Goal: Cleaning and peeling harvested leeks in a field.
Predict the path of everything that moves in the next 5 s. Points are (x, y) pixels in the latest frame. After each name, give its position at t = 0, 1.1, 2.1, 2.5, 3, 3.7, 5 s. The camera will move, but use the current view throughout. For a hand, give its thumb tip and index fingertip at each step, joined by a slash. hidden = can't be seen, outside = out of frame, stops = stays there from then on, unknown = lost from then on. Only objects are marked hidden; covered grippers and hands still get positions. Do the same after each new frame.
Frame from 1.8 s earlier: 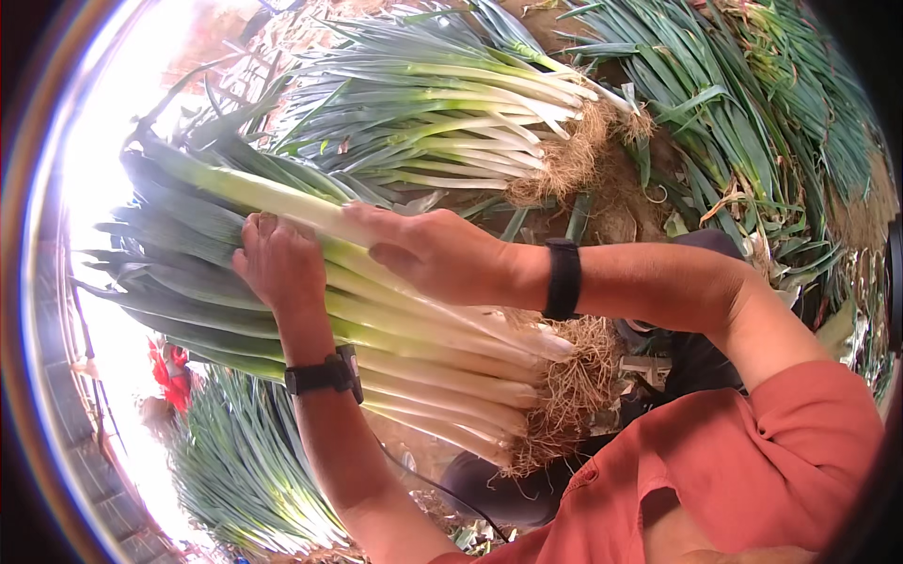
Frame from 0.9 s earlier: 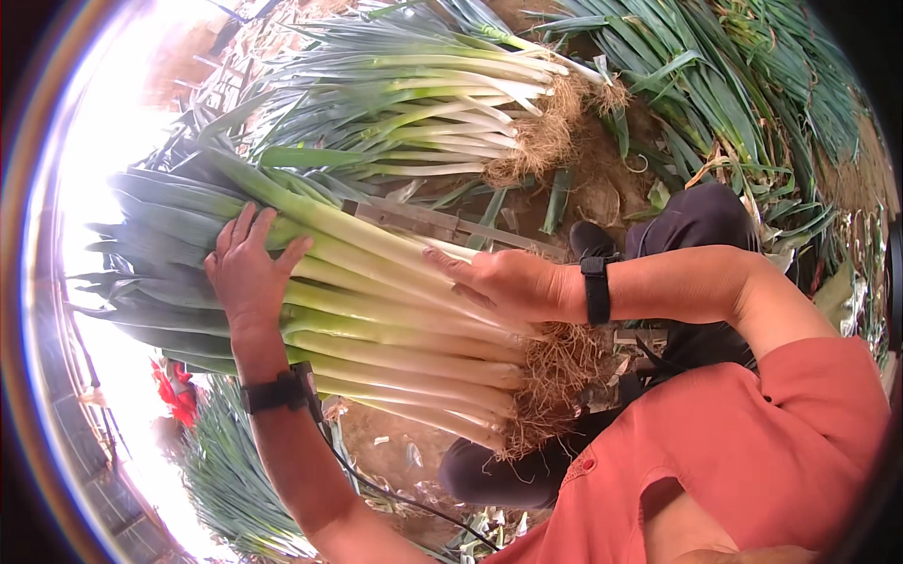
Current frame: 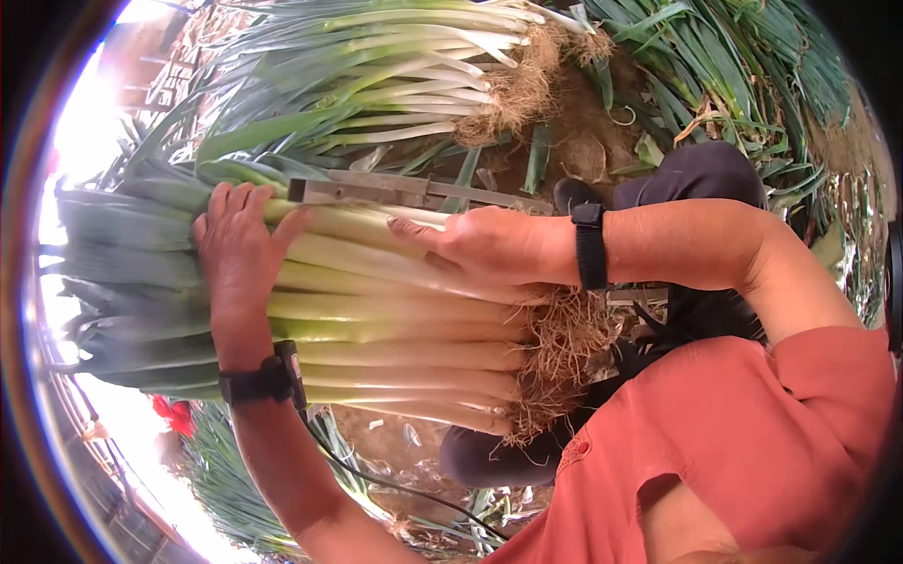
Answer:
long leek with roots: (353, 223) (372, 238) (365, 239) (370, 236) (347, 242) (351, 238) (375, 293)
left hand: (296, 211)/(262, 190) (297, 219)/(265, 196) (516, 322)/(503, 288) (518, 316)/(512, 288) (412, 354)/(345, 368) (419, 341)/(351, 366) (432, 359)/(364, 346)
right hand: (440, 256)/(400, 220) (504, 278)/(472, 228) (500, 275)/(460, 223) (493, 274)/(463, 220) (484, 278)/(457, 223) (480, 280)/(457, 221) (509, 396)/(479, 348)

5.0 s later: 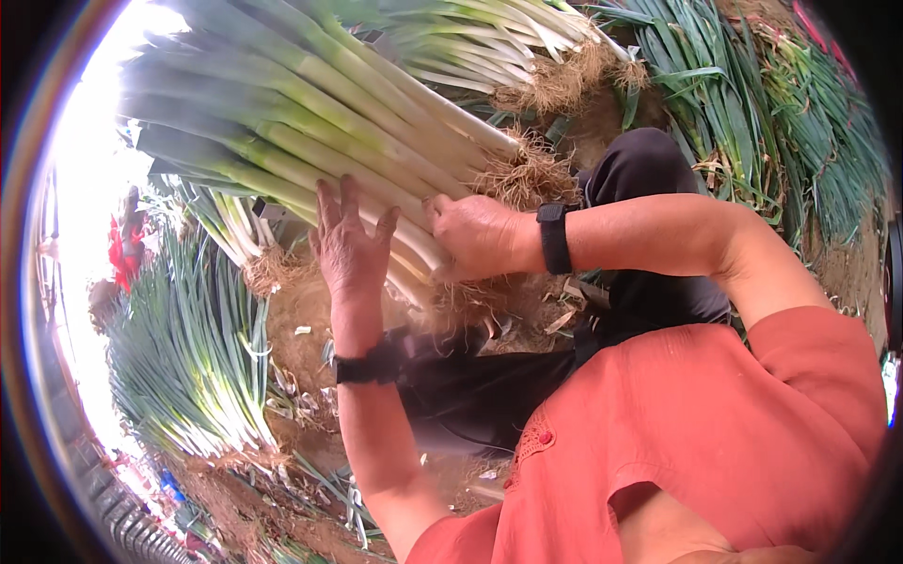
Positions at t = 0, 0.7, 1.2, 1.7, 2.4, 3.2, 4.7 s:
left hand: (394, 213)/(346, 175) (380, 215)/(341, 172) (301, 186)/(256, 168) (368, 238)/(370, 236) (424, 264)/(412, 270) (454, 259)/(430, 262) (405, 95)/(367, 66)
right hand: (446, 274)/(440, 216) (450, 269)/(455, 232) (458, 275)/(456, 229) (452, 270)/(455, 228) (395, 215)/(399, 191) (510, 141)/(516, 129) (500, 173)/(504, 155)

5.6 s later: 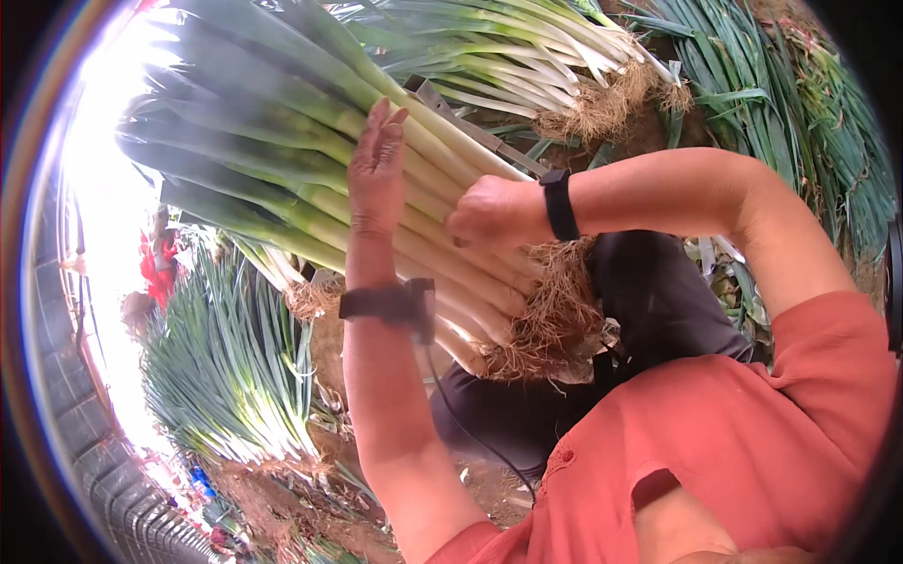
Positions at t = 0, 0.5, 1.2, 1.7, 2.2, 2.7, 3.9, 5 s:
slender leek with roots: hidden (353, 273) (353, 277) (361, 286) (357, 285) (358, 281) (376, 279) (378, 291)
left hand: (400, 126)/(392, 102) (378, 277)/(384, 272) (438, 310)/(439, 318) (441, 337)/(450, 316) (447, 333)/(457, 310) (460, 336)/(463, 315) (437, 292)/(394, 285) (486, 366)/(477, 353)
right hand: (474, 246)/(477, 234) (493, 246)/(500, 243) (275, 250)/(273, 218) (277, 230)/(280, 217) (264, 230)/(267, 215) (275, 220)/(281, 215) (284, 227)/(285, 220) (278, 231)/(274, 221)

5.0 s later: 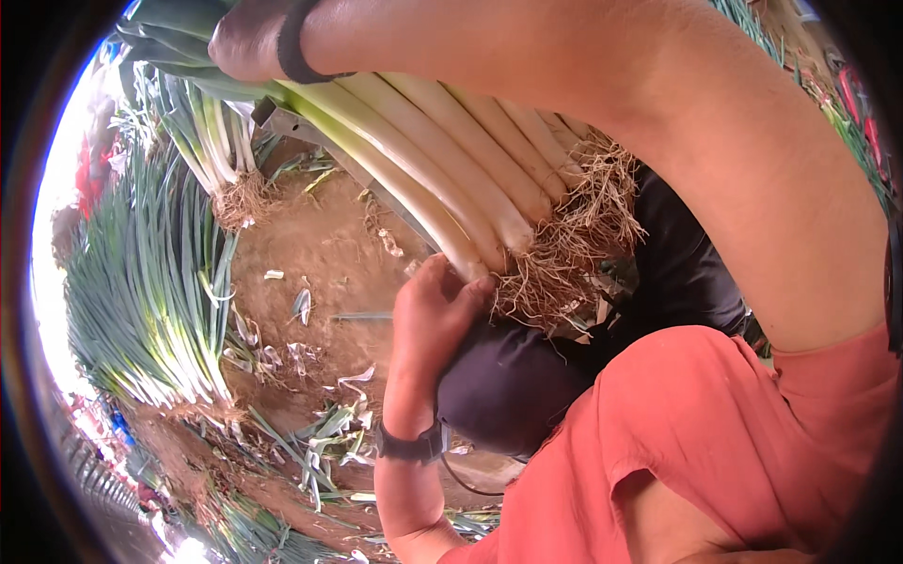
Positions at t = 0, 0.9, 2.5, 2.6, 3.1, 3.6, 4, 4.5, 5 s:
thick leek with green leaves: hidden hidden outside outside hidden hidden hidden (401, 32) (384, 32)
left hand: (483, 284)/(467, 267) (495, 260)/(464, 249) (385, 69)/(334, 27) (386, 69)/(337, 27) (384, 62)/(332, 25) (390, 70)/(331, 36) (380, 67)/(328, 30) (296, 54)/(263, 30) (248, 68)/(266, 39)
right hand: (241, 62)/(239, 54) (241, 52)/(246, 50) (527, 34)/(552, 43) (522, 33)/(547, 40) (401, 1)/outside (397, 2)/outside (397, 0)/outside outside outside

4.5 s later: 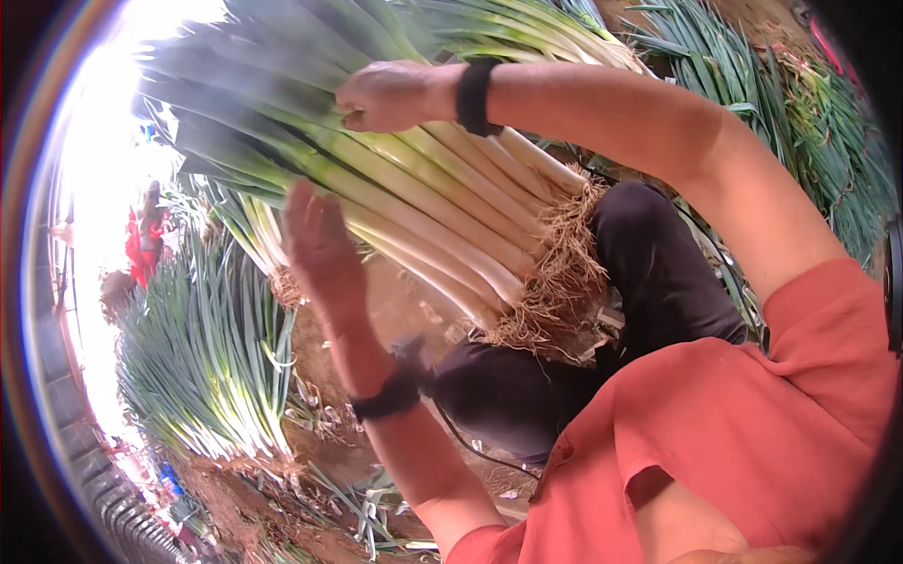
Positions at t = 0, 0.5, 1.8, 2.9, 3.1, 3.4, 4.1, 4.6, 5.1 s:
thick leek with green leaves: (395, 155) (384, 155) (352, 142) (370, 277) (395, 272) (396, 280) (356, 397) (297, 460) (334, 462)
long green outer leek leaf: hidden hidden hidden hidden hidden hidden (258, 234) (355, 216) (355, 216)
left hand: (325, 200)/(300, 179) (303, 226)/(306, 198) (386, 150)/(401, 146) (292, 282)/(275, 258) (295, 286)/(281, 267) (278, 315)/(261, 284) (334, 244)/(340, 230) (302, 421)/(306, 378) (260, 511)/(220, 456)
right hand: (355, 126)/(355, 109) (345, 122)/(353, 112) (312, 112)/(320, 90) (569, 328)/(546, 294) (588, 291)/(567, 253) (599, 301)/(571, 264) (598, 416)/(545, 386) (526, 483)/(480, 453) (552, 391)/(507, 354)

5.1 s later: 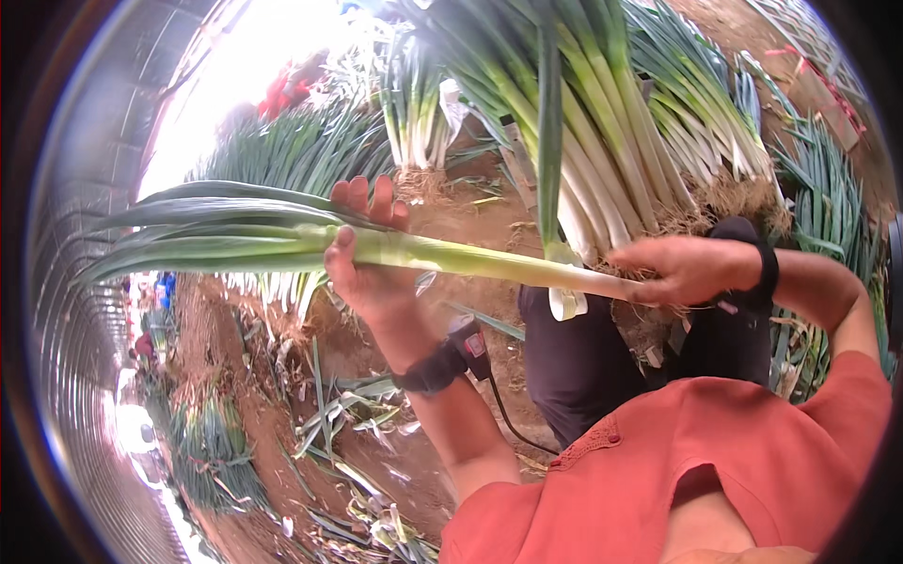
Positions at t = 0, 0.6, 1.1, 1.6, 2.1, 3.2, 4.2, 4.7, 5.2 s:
thick leek with green leaves: (430, 255) (493, 228) (500, 222) (511, 235) (536, 190) (539, 151) (638, 127) (652, 139) (584, 167)
long green outer leek leaf: (549, 141) (549, 141) (549, 141) (549, 141) (549, 141) (610, 120) hidden hidden (758, 247)
pale strip of leek skin: hidden hidden hidden (655, 158) (810, 264) hidden hidden hidden hidden
thin white strip of leek skin: hidden hidden hidden hidden hidden hidden (736, 139) (746, 162) (843, 276)
left hand: (342, 233)/(345, 182) (461, 209)/(405, 138) (453, 196)/(399, 151) (395, 223)/(322, 167) (401, 161)/(337, 128) (388, 136)/(377, 133) (553, 140)/(507, 124) (559, 146)/(497, 137) (460, 138)/(454, 134)
right hand: (631, 295)/(608, 262) (515, 243)/(484, 233) (528, 226)/(536, 219) (689, 113)/(685, 120) (833, 191)/(830, 164) (692, 268)/(691, 261) (730, 143)/(716, 136) (757, 156)/(750, 150) (857, 250)/(865, 247)

